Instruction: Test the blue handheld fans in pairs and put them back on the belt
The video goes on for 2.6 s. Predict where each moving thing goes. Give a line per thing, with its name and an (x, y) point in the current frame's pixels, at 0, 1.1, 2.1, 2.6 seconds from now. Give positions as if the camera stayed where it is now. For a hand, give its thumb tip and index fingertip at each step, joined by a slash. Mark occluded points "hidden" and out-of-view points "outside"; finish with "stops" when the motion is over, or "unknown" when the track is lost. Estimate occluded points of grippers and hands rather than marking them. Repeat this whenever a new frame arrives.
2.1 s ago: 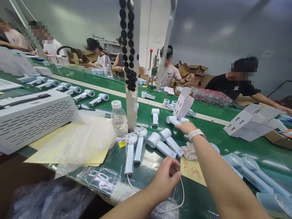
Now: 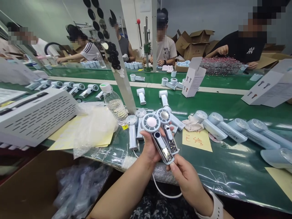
light blue handheld fan: (156, 135) (152, 129) (160, 134) hidden
light blue handheld fan: (167, 128) (162, 126) (171, 133) (201, 154)
white charging cable: (167, 195) (175, 185) (173, 171) hidden
left hand: (142, 130)/(163, 137) (140, 127)/(160, 133) (153, 132)/(171, 142) unknown
right hand: (169, 161)/(168, 172) (184, 152)/(185, 160) (197, 140)/(197, 145) (190, 183)/(183, 159)

